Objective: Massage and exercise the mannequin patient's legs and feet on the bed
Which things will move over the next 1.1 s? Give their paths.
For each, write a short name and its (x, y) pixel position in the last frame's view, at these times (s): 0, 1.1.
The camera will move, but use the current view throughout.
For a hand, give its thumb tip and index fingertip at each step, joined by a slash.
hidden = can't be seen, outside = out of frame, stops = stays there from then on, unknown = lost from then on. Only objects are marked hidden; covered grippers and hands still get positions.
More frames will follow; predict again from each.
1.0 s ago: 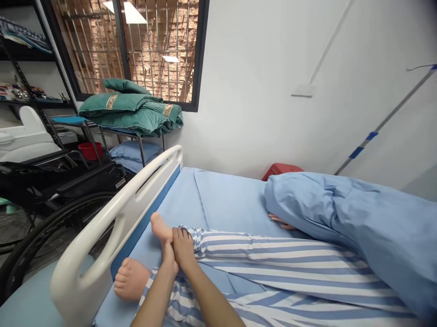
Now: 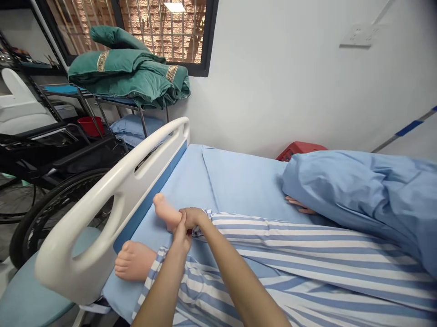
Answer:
left hand: (185, 212)/(188, 217) (159, 229)/(165, 231)

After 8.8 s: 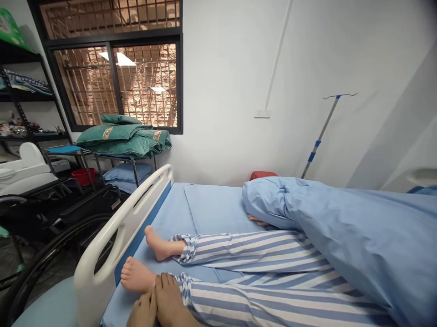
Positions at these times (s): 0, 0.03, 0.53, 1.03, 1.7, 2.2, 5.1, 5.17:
left hand: (149, 305)/(155, 292) (149, 301)/(154, 288) (150, 233)/(148, 225) (156, 226)/(156, 228) unknown
right hand: (156, 294)/(155, 279) (155, 292)/(155, 280) (162, 263)/(165, 239) (161, 257)/(167, 242) (161, 259)/(167, 242) (160, 257)/(167, 242) (150, 299)/(150, 272) (152, 302)/(153, 272)

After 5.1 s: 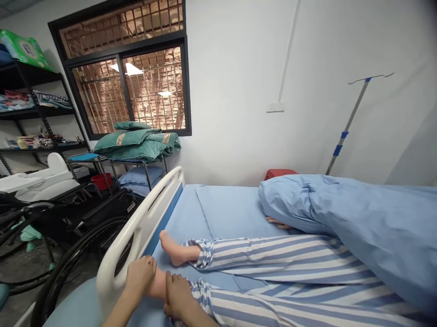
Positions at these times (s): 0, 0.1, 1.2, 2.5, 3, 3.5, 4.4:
right hand: (169, 306)/(168, 277) (171, 310)/(170, 278) (173, 307)/(173, 282) (173, 307)/(174, 283) (167, 297)/(173, 285) (174, 267)/(176, 249) (173, 266)/(178, 251)

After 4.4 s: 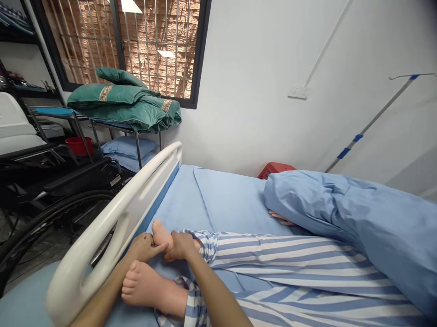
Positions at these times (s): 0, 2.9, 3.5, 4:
left hand: (163, 244)/(150, 252) (160, 254)/(164, 264) (154, 289)/(150, 277) (149, 295)/(145, 287)
right hand: (166, 260)/(173, 242) (170, 254)/(170, 241) (165, 312)/(162, 285) (162, 319)/(162, 283)

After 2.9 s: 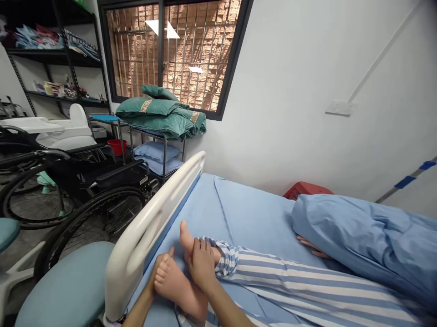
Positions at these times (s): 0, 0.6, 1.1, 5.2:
mannequin's left foot and lower leg: (173, 282) (170, 277) (169, 279) (157, 262)
left hand: (185, 253)/(186, 264) (178, 285)/(173, 273) (175, 288)/(171, 280) (186, 287)/(186, 275)
right hand: (193, 256)/(194, 243) (187, 309)/(184, 283) (184, 315)/(185, 281) outside/(273, 326)

